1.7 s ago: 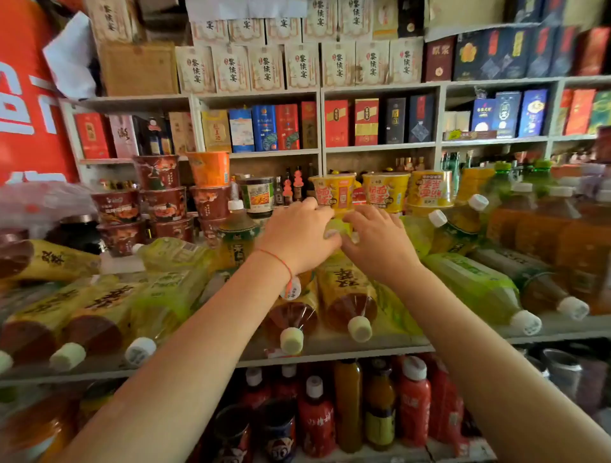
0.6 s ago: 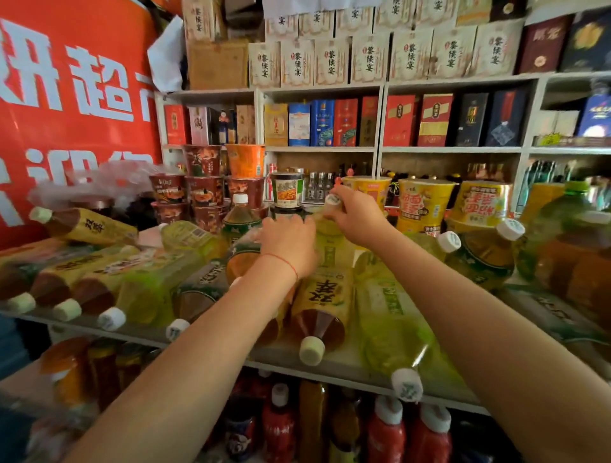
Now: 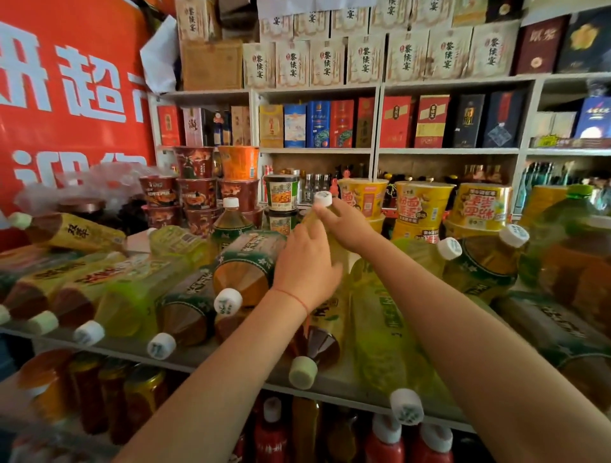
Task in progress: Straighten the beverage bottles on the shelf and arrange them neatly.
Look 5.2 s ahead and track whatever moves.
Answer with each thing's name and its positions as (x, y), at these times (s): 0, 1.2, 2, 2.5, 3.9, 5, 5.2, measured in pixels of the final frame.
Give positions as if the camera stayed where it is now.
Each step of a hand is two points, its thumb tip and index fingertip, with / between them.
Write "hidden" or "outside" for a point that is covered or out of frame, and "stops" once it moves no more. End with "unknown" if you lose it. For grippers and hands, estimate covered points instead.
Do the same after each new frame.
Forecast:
light green tea bottle: (418, 256) (416, 269) (391, 256) (386, 256) (382, 246) stops
light green tea bottle: (481, 349) (481, 349) (481, 349) (481, 349) (493, 351) (495, 317) (478, 305)
left hand: (338, 257)/(320, 220) (416, 279)/(400, 234) (389, 254)/(383, 232) (388, 247)/(383, 233) (534, 345)/(492, 296) (528, 260)/(486, 242) (507, 297)/(463, 237)
right hand: (314, 203)/(323, 211) (413, 255)/(428, 243) (369, 250)/(392, 227) (421, 211)/(420, 213) (499, 299)/(481, 290) (488, 327)/(488, 255) (475, 310)/(475, 261)

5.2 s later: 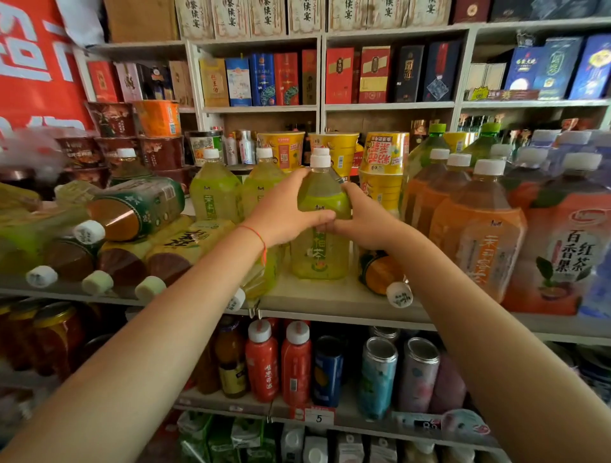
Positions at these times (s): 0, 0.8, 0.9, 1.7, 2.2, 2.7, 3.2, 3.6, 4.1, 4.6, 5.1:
dark green label tea bottle: (382, 272) (378, 262) (378, 253) (367, 225) (366, 232) (372, 221) stops
light green tea bottle: (260, 272) (260, 272) (260, 272) (260, 272) (260, 272) (240, 262) (248, 254) (249, 229) (258, 224) (248, 215) (248, 215)
yellow label iced tea bottle: (186, 253) (186, 253) (186, 253) (186, 253) (186, 253) (178, 263) (183, 265) (181, 266) (194, 268) (167, 268) (154, 264)
left hand: (335, 214)/(313, 169) (402, 314)/(402, 281) (400, 295)/(396, 271) (396, 155)/(392, 146) (312, 195)/(318, 187) (212, 239)/(224, 237) (214, 237)/(225, 238) (210, 239)/(222, 242) (209, 232)/(224, 228) (163, 240)/(187, 227) (131, 254)/(160, 235)
right hand: (314, 228)/(329, 191) (355, 208)/(348, 228) (361, 203)/(348, 229) (343, 210)/(390, 169) (347, 179)/(407, 151) (187, 301)/(200, 247) (210, 286)/(222, 231) (237, 138)/(238, 179) (231, 168)/(246, 171) (153, 307)/(185, 249) (146, 276)/(177, 238)

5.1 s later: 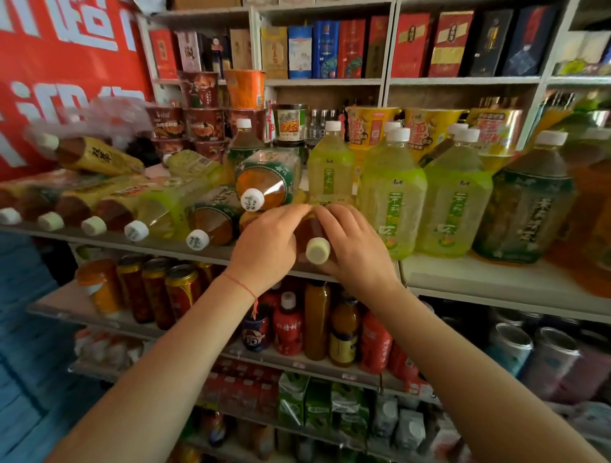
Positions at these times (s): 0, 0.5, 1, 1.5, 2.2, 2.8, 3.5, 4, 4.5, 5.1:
yellow label iced tea bottle: (315, 234) (318, 189) (326, 186) (318, 175) stops
dark green label tea bottle: (267, 179) (268, 180) (274, 181) (270, 180) (262, 143) (272, 147) (278, 155) (268, 159) stops
yellow label iced tea bottle: (253, 222) (253, 222) (253, 222) (253, 222) (253, 222) (253, 222) (253, 222) (265, 225) (255, 216) (254, 189)
dark green label tea bottle: (215, 215) (215, 215) (215, 215) (219, 218) (225, 223) (228, 223) (228, 223) (191, 204) (157, 205) (157, 205)
small red and white price tag: hidden hidden hidden hidden (244, 256) (244, 256) (244, 256) (244, 256) (234, 241) (234, 160)
left hand: (290, 223)/(310, 206) (272, 204)/(261, 160) (279, 207)/(266, 160) (274, 204)/(265, 156) (253, 202)/(249, 191) (264, 162)/(271, 149) (275, 177)/(282, 165) (257, 201)/(266, 197) (236, 186)/(252, 197) (263, 197)/(256, 151)
right hand: (303, 245)/(322, 210) (303, 133)/(321, 138) (302, 155)/(345, 129) (285, 192)/(285, 145) (263, 166)/(270, 112) (276, 163)/(289, 134) (287, 139)/(293, 140) (273, 254)/(259, 199) (224, 240)/(255, 194) (233, 149)/(257, 157)

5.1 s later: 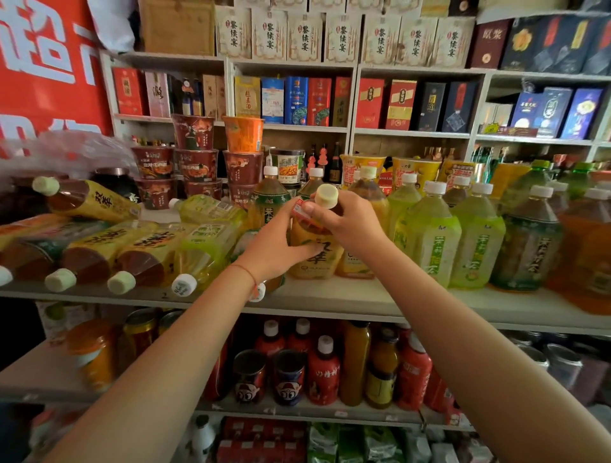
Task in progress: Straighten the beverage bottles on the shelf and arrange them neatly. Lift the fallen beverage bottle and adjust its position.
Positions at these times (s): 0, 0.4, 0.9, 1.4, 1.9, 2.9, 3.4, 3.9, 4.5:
yellow label iced tea bottle: (315, 239) (316, 228) (312, 223) stops
dark green label tea bottle: (256, 263) (256, 263) (256, 263) (256, 263) (256, 263) (256, 263) (277, 264) (247, 236) (247, 228)
light green tea bottle: (203, 254) (203, 254) (203, 254) (203, 254) (203, 254) (203, 254) (203, 254) (212, 255) (217, 264)
small red and white price tag: (302, 212) (326, 210) (317, 269) (323, 281) (317, 284) (307, 290) hidden hidden hidden
left hand: (322, 246)/(306, 201) (323, 225)/(302, 193) (305, 218)/(299, 196) (305, 289)/(309, 293) (300, 301)/(303, 300) (296, 304)/(291, 304) (259, 273)/(254, 252) (229, 244)/(237, 216) (226, 241)/(236, 218)
right hand: (303, 202)/(313, 208) (325, 204)/(339, 216) (321, 263)/(319, 266) (328, 281)/(324, 279) (322, 281)/(320, 279) (322, 292)/(321, 298) (274, 311)/(261, 259) (240, 244)/(251, 226) (232, 216)/(253, 172)

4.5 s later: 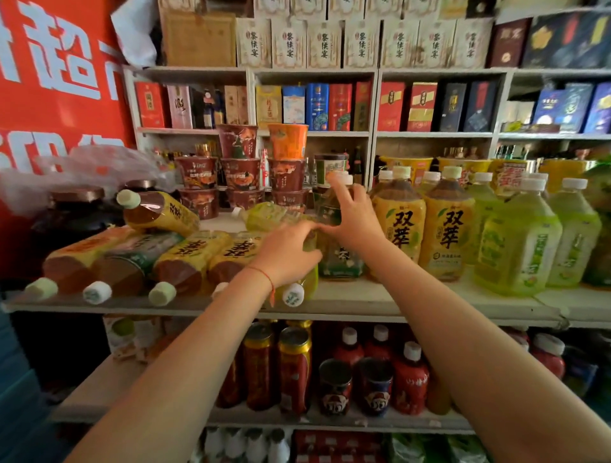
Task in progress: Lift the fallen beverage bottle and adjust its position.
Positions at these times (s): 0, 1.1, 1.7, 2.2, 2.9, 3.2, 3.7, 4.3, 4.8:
dark green label tea bottle: (341, 234) (339, 215) stops
light green tea bottle: (270, 218) (262, 218) (259, 204) (292, 214) (285, 204) stops
light green tea bottle: (298, 272) (300, 267) (300, 267) (300, 267) (301, 271) (302, 267) (296, 234) (307, 242) (307, 238)
left hand: (318, 248)/(321, 224) (256, 211)/(243, 211) (245, 178)/(244, 179) (283, 182)/(291, 175) (303, 327)/(306, 240) (309, 292)/(309, 251) (322, 194)/(307, 190) (297, 221)/(298, 199) (219, 239)/(222, 243)
right hand: (314, 223)/(333, 177) (264, 229)/(271, 203) (256, 221)/(261, 182) (289, 188)/(290, 171) (317, 253)/(290, 237) (315, 292)/(293, 233) (278, 236)/(322, 196) (304, 223)/(319, 183) (230, 318)/(228, 266)

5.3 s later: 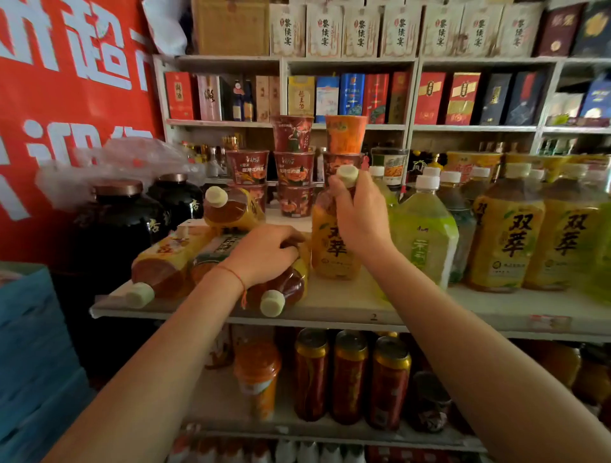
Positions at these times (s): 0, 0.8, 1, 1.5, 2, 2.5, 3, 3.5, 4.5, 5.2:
yellow label iced tea bottle: (337, 229) (339, 233) (347, 214) stops
yellow label iced tea bottle: (232, 208) (231, 209) (231, 206) (240, 201) (236, 198) (234, 186) stops
yellow label iced tea bottle: (284, 272) (285, 269) (285, 269) (285, 269) (285, 269) (283, 269) (281, 237) (286, 228) (266, 218) (266, 218)
dark green label tea bottle: (218, 258) (218, 258) (218, 258) (218, 258) (218, 258) (218, 258) (218, 258) (229, 266) (207, 244) (213, 237)
left hand: (295, 246)/(305, 238) (213, 198)/(199, 194) (226, 223)/(211, 205) (237, 239)/(226, 210) (237, 224)/(237, 204) (279, 310)/(288, 274) (289, 206)/(280, 185) (227, 245)/(228, 243) (195, 255)/(213, 214) (160, 239)/(178, 230)
right hand: (333, 176)/(338, 184) (298, 174)/(333, 130) (227, 228)/(230, 185) (229, 204)/(252, 179) (241, 195)/(256, 181) (267, 230)/(262, 248) (268, 257)/(292, 199) (277, 203)/(303, 190) (185, 213)/(198, 207) (206, 193)/(225, 169)

